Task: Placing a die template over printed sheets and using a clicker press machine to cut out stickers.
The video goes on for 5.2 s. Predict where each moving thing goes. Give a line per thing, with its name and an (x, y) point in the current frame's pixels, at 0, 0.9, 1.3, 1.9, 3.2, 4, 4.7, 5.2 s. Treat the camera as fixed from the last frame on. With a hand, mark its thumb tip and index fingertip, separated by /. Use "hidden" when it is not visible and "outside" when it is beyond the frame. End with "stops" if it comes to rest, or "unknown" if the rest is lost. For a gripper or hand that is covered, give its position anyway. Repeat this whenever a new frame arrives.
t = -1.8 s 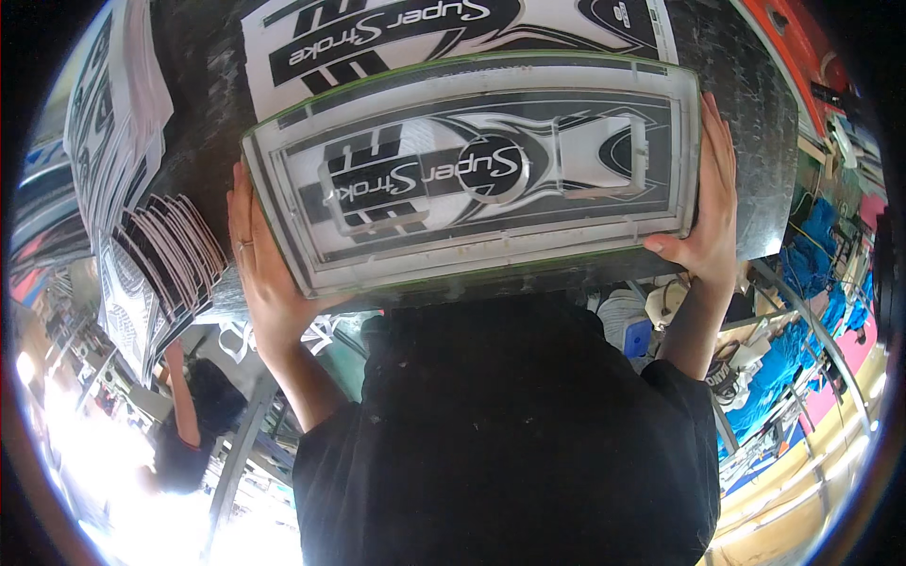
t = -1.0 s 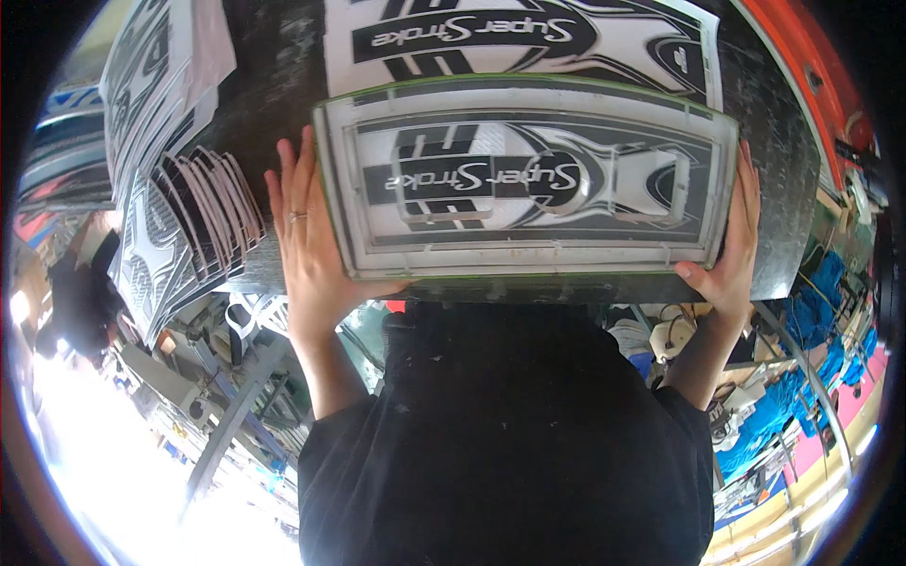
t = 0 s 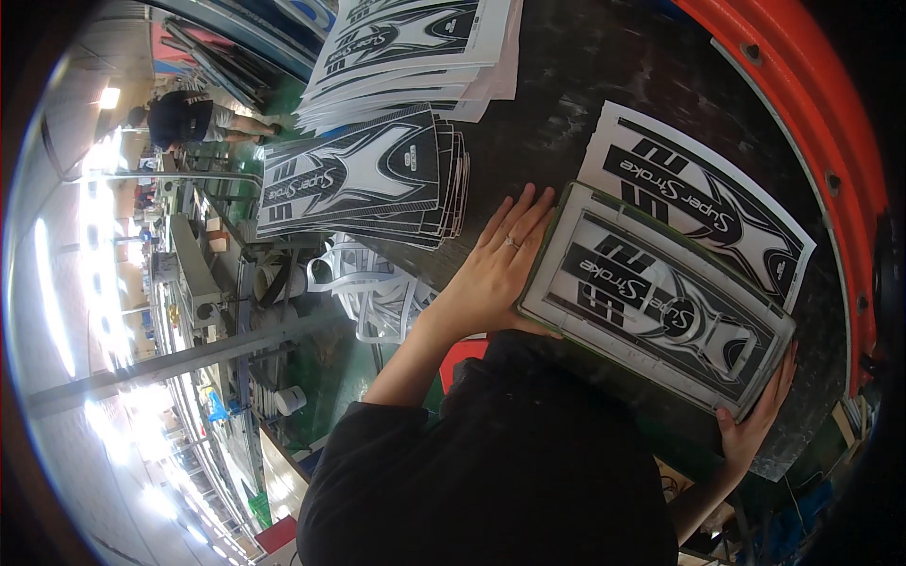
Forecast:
clear die template with green edge: hidden (666, 317) (673, 312) (683, 305) (683, 300) (730, 333) (704, 309) (602, 415)
orange clicker press swing arm: (828, 141) (828, 141) (828, 141) (828, 141) (828, 141) (828, 141) (828, 141) (808, 51)

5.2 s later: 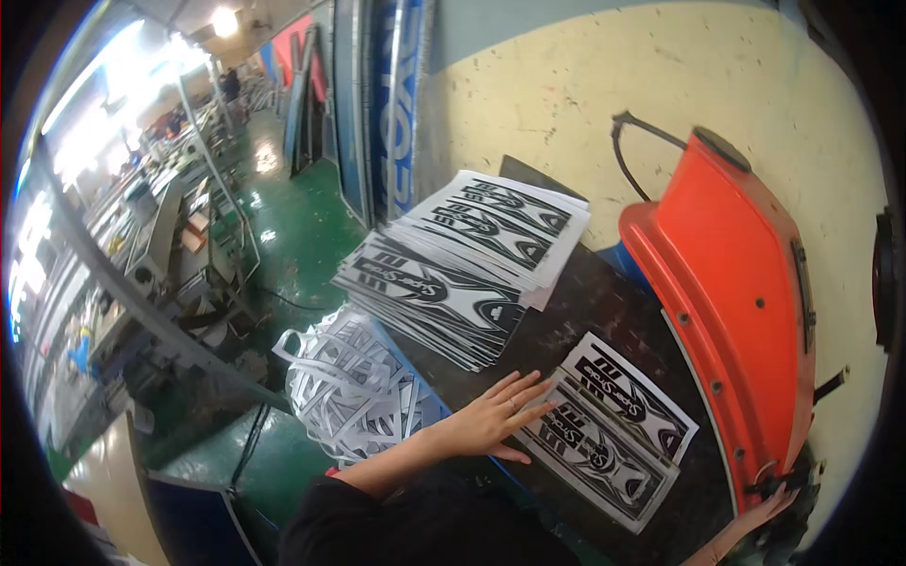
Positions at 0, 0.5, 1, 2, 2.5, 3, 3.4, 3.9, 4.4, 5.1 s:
clear die template with green edge: (595, 453) (595, 453) (595, 453) (595, 453) (595, 453) (595, 453) (633, 455) (676, 431) (669, 413) (637, 409)
orange clicker press swing arm: (736, 311) (731, 309) (705, 335) (650, 354) (678, 353) (707, 351) (735, 344) (732, 341) (745, 335) (745, 335)
cut-out SuperStroke sticker: hidden hidden hidden hidden hidden hidden hidden hidden (636, 416) (626, 432)
left hand: (529, 462)/(558, 401) (608, 493)/(634, 484) (635, 534)/(690, 525) (544, 430)/(555, 414) (556, 488)/(584, 447) (534, 456)/(551, 438) (537, 456)/(563, 428) (616, 387)/(610, 376) (631, 341)/(618, 335) (607, 351)/(597, 338)
right hand: (785, 498)/(794, 491) (784, 507)/(794, 498) (770, 488)/(810, 485) (750, 488)/(774, 479) (765, 487)/(799, 499) (720, 545)/(735, 518) (765, 507)/(771, 480) (772, 487)/(783, 478) (634, 473)/(682, 457) (606, 436)/(616, 435)

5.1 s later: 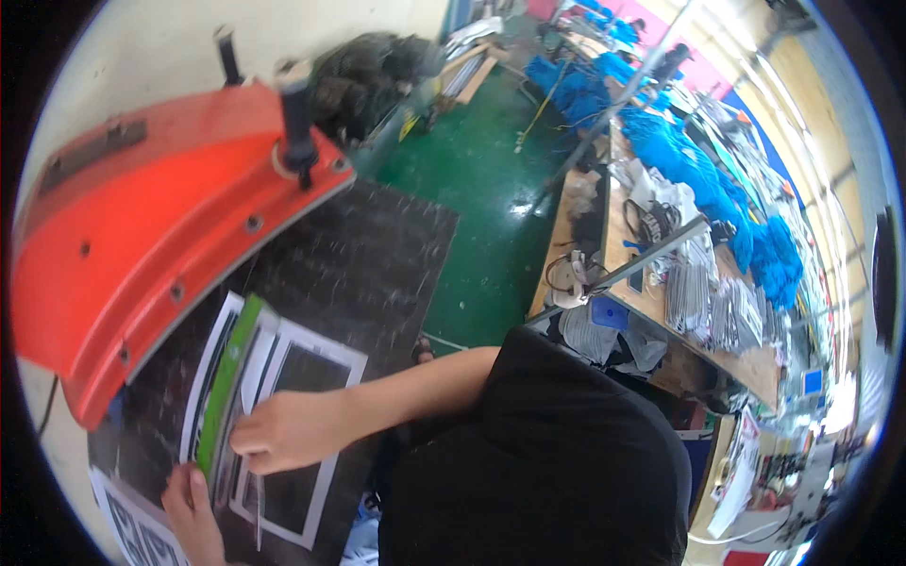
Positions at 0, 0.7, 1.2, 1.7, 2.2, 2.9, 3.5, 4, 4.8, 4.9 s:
clear die template with green edge: (234, 396) (290, 436) stops
cut-out SuperStroke sticker: (258, 439) (301, 214) (285, 234) (283, 240) (317, 209) (318, 214) (375, 170) (354, 159) (190, 363) (218, 541)
left hand: (192, 471)/(187, 467) (286, 504)/(260, 489) (256, 490)/(237, 488) (242, 491)/(232, 500) (216, 511)/(214, 528) outside unknown
right hand: (272, 466)/(265, 453) (332, 228)/(328, 217) (327, 231)/(326, 217) (329, 233)/(325, 218) (361, 211)/(361, 194) (364, 212)/(361, 195) (394, 160)/(389, 132) (379, 141)/(363, 128) (267, 309)/(258, 297) (274, 478)/(264, 490)

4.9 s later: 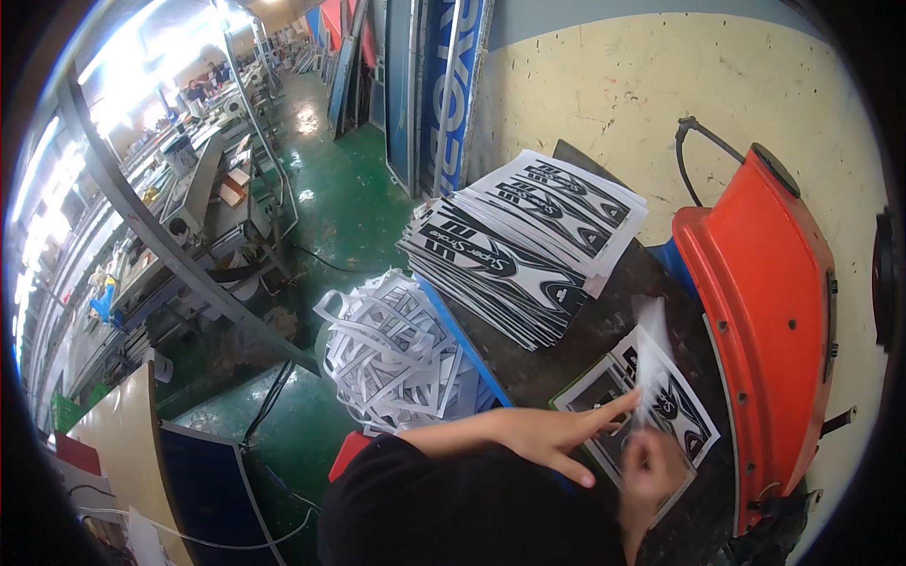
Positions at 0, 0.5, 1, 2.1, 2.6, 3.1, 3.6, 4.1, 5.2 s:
clear die template with green edge: (623, 436) (620, 441) (606, 444) (646, 438) (607, 443) (600, 446) (602, 443) stops
printed SuperStroke sheet: (662, 413) (662, 413) (662, 413) (615, 454) (597, 466) stops
cut-out SuperStroke sticker: (651, 371) (485, 244) (519, 273) (532, 279) stops
left hand: (591, 472)/(634, 408) (459, 245)/(418, 212) (552, 332)/(553, 280) (548, 470)/(585, 457) (553, 411)/(601, 348) (558, 420)/(602, 357) (552, 420)/(591, 353) (546, 416)/(586, 348) (540, 412)/(583, 349)
right hand: (644, 437)/(646, 427) (613, 450)/(613, 436) (609, 478)/(635, 476) (637, 483)/(676, 482) (605, 495)/(649, 471) (613, 519)/(682, 495) (623, 513)/(694, 482) stops

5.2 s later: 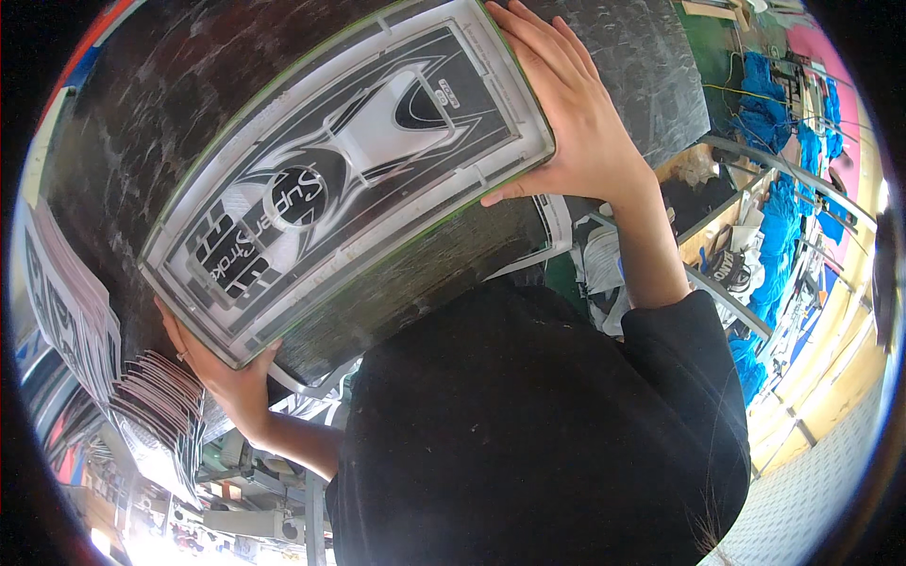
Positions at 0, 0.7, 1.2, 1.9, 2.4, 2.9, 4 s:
clear die template with green edge: (328, 181) (331, 179) (335, 178) (331, 184) (331, 181) (332, 179) (218, 271)
right hand: (482, 196)/(496, 18) (488, 210)/(491, 29) (489, 203)/(493, 31) (488, 198)/(493, 28) (488, 193)/(493, 29) (488, 199)/(498, 27) (505, 180)/(514, 19)

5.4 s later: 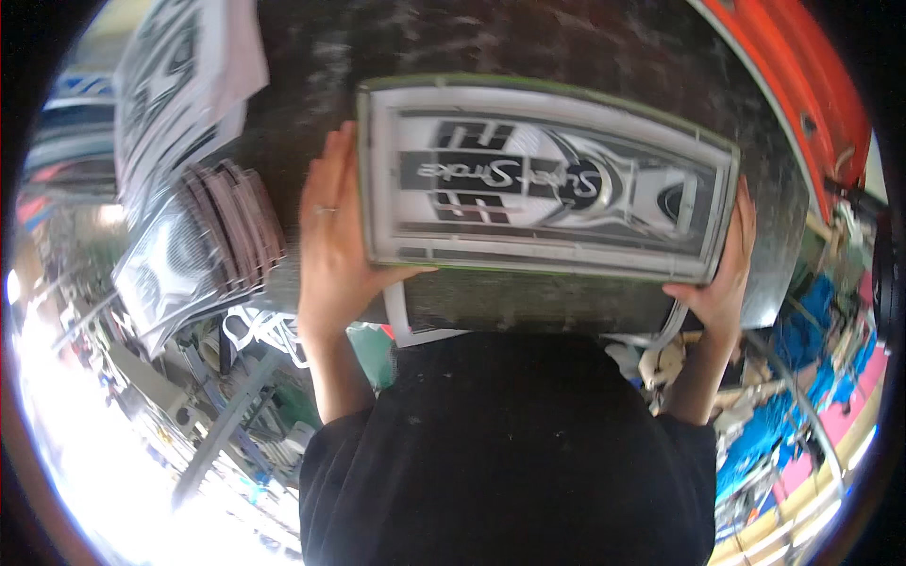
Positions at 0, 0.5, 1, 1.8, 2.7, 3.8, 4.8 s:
clear die template with green edge: (555, 180) outside stops
orange clicker press swing arm: (807, 85) hidden hidden outside (583, 44) outside hidden
left hand: (427, 259)/(360, 143) (450, 230)/(347, 137) (419, 197)/(336, 128) (621, 473)/(694, 520) (446, 465)/(391, 523) unknown
right hand: (660, 287)/(729, 186) (849, 191)/(853, 176) (860, 191)/(860, 157) unknown

